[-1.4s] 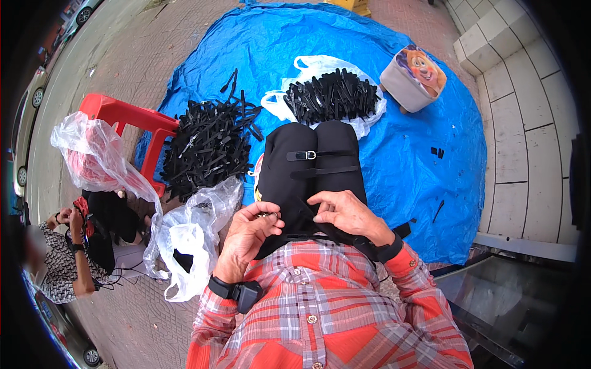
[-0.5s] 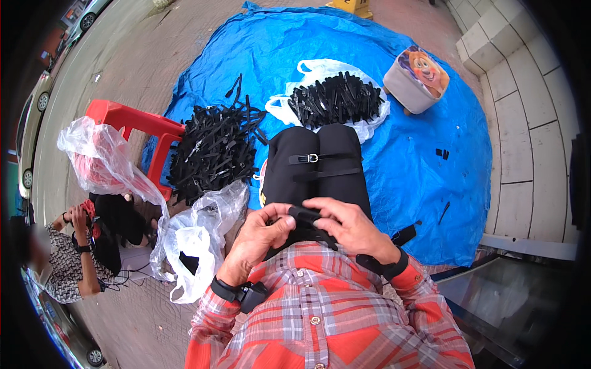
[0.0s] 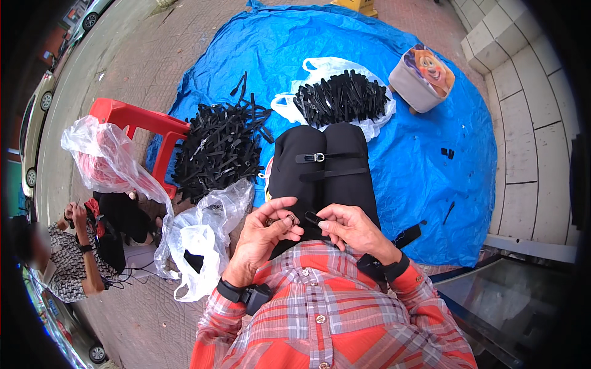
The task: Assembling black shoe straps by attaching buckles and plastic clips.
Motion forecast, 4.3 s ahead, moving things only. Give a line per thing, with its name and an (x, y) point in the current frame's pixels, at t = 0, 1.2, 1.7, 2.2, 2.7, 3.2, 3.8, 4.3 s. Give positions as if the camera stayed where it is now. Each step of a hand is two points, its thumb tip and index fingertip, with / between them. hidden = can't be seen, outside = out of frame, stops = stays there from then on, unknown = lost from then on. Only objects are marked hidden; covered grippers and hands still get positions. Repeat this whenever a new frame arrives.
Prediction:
black shoe strap: (318, 220) (297, 227) (296, 224) (308, 210) (312, 209) (308, 211) (294, 213) (304, 221)
silver metal buckle: (292, 220) (303, 229) (304, 225) (301, 215) (305, 213) (303, 214) (293, 212) (296, 222)
left hand: (289, 220)/(294, 206) (303, 237)/(304, 223) (303, 231)/(301, 220) (306, 219)/(301, 211) (303, 216)/(299, 211) (302, 214)/(302, 208) (295, 213)/(295, 203) (293, 222)/(296, 214)
right hand: (323, 224)/(317, 219) (312, 234)/(311, 227) (309, 228)/(309, 224) (310, 211)/(314, 210) (313, 201)/(310, 210) (310, 203)/(308, 211) (299, 224)/(301, 213) (308, 223)/(308, 211)

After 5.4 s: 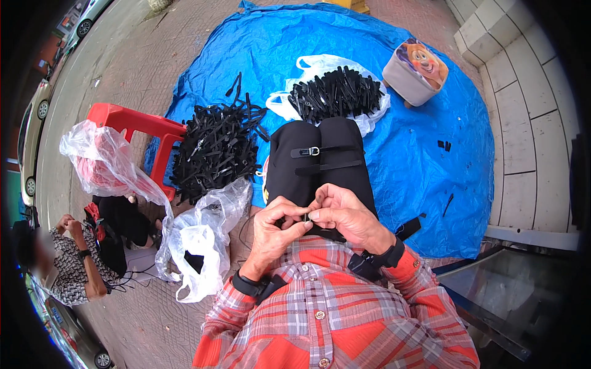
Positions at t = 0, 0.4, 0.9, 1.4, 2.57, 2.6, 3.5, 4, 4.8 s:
black shoe strap: (312, 221) (314, 224) (315, 228) (329, 176) (331, 164) stops
silver metal buckle: (306, 219) (307, 221) (307, 223) (321, 174) (320, 165) stops
black shoe strap: hidden hidden hidden hidden (315, 207) (315, 206) (312, 215) (308, 220) (299, 225)
silver metal buckle: hidden hidden hidden hidden hidden hidden (294, 210) (286, 212) (302, 227)
left hand: (310, 225)/(308, 212) (313, 235)/(315, 222) (310, 228)/(310, 224) (281, 202)/(284, 192) (270, 211)/(287, 215) (275, 211)/(291, 214) (289, 208)/(293, 203) (289, 215)/(288, 206) (298, 234)/(299, 220)
right hand: (314, 213)/(317, 204) (310, 229)/(314, 232) (311, 222)/(325, 223) (326, 180)/(328, 176) (318, 216)/(316, 200) (318, 216)/(317, 201) (321, 220)/(318, 212) (317, 225)/(312, 218) (310, 229)/(308, 223)

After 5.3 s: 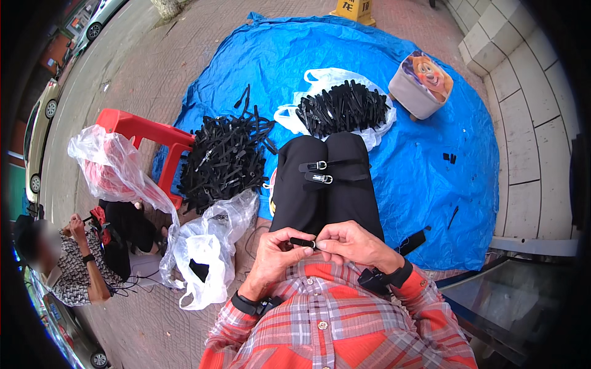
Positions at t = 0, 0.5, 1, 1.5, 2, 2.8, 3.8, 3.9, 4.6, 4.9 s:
black shoe strap: (305, 243) (304, 230) (307, 220) (311, 216) (312, 219) (305, 219) (313, 228) (313, 229) (304, 232) (305, 235)
silver metal buckle: (312, 244) (310, 236) (308, 228) (305, 219) (309, 220) hidden (307, 230) stops
left hand: (312, 250)/(311, 236) (313, 231)/(308, 220) (308, 227)/(304, 219) (305, 220)/(307, 212) (306, 219)/(310, 214) (306, 218)/(308, 213) (303, 230)/(307, 223) (304, 232)/(308, 224) (304, 238)/(302, 221) (303, 238)/(300, 228)
right hand: (318, 243)/(317, 248) (305, 236)/(314, 227) (309, 214)/(313, 215) (314, 210)/(314, 218) (317, 207)/(315, 216) (308, 216)/(311, 217) (312, 234)/(315, 215) (312, 235)/(315, 216) (313, 235)/(311, 212) (313, 231)/(303, 212)

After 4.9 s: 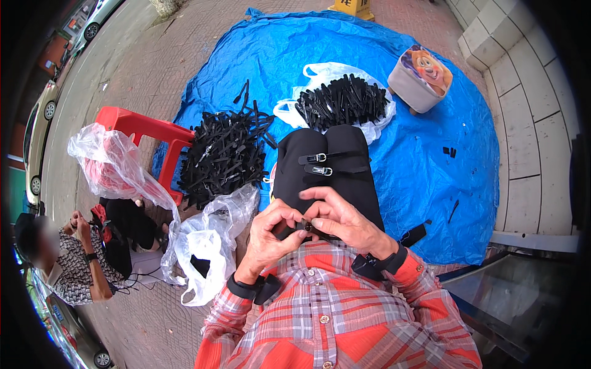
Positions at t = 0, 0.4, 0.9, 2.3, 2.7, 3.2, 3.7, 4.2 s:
black shoe strap: (306, 227) (300, 227) (299, 228) (333, 154) stops
silver metal buckle: (307, 227) (308, 224) (309, 226) (321, 155) stops
black shoe strap: hidden hidden hidden hidden (321, 207) (325, 210) (320, 215) (313, 225)
silver metal buckle: hidden hidden hidden hidden (283, 224) (288, 219) (289, 218) (301, 224)
left hand: (304, 230)/(300, 220) (309, 231)/(303, 220) (311, 232)/(308, 220) (260, 210)/(267, 202) (281, 219)/(292, 204) (291, 217)/(299, 210) (295, 217)/(300, 203) (297, 223)/(302, 210)
right hand: (314, 223)/(303, 204) (314, 218)/(307, 217) (313, 221)/(310, 215) (322, 222)/(324, 216) (328, 214)/(326, 206) (330, 220)/(331, 209) (326, 226)/(324, 217) (322, 229)/(316, 223)

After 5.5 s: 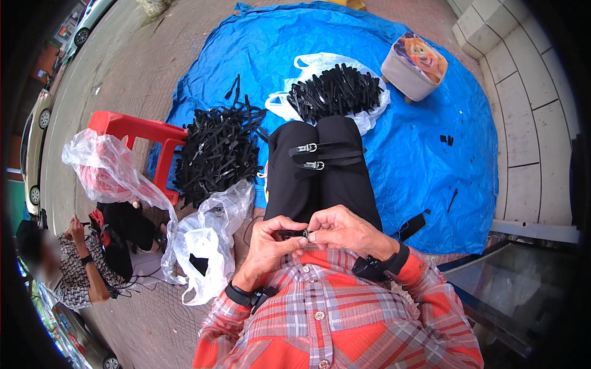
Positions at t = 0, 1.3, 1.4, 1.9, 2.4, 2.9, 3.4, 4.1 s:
black shoe strap: (295, 233) (308, 205) (308, 205) (306, 210) (293, 209) (302, 214) (296, 214) (304, 222)
silver metal buckle: (306, 234) (303, 208) (303, 208) (303, 213) (300, 214) (297, 214) (303, 218) (307, 219)
left hand: (305, 239)/(303, 225) (302, 209)/(303, 201) (301, 210)/(304, 203) (301, 214)/(301, 208) (295, 210)/(298, 198) (295, 216)/(296, 202) (301, 222)/(292, 215) (312, 228)/(308, 215)
right hand: (310, 237)/(308, 238) (310, 197)/(308, 206) (310, 197)/(309, 207) (307, 203)/(306, 212) (307, 224)/(300, 205) (308, 218)/(309, 211) (307, 216)/(293, 205) (312, 218)/(315, 202)

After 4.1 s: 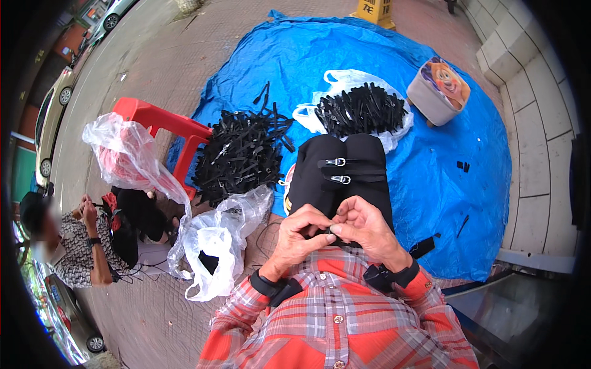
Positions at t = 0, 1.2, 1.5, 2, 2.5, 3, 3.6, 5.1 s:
black shoe strap: (327, 231) (324, 231) (335, 238) (329, 234) (327, 230) (351, 173) stops
silver metal buckle: (330, 229) (325, 231) (330, 234) (329, 232) (327, 229) (345, 173) stops
silver metal buckle: hidden hidden hidden hidden hidden hidden (311, 220) (330, 234)
left hand: (333, 238)/(331, 225) (327, 238)/(325, 226) (332, 243)/(331, 228) (335, 247)/(327, 224) (320, 232)/(318, 234) (282, 202)/(285, 195) (307, 219)/(312, 212) (325, 241)/(327, 226)
right hand: (336, 227)/(339, 213) (331, 231)/(332, 228) (338, 231)/(339, 231) (333, 237)/(337, 243) (332, 234)/(336, 231) (355, 173)/(355, 167) (339, 246)/(337, 238) (336, 232)/(333, 231)

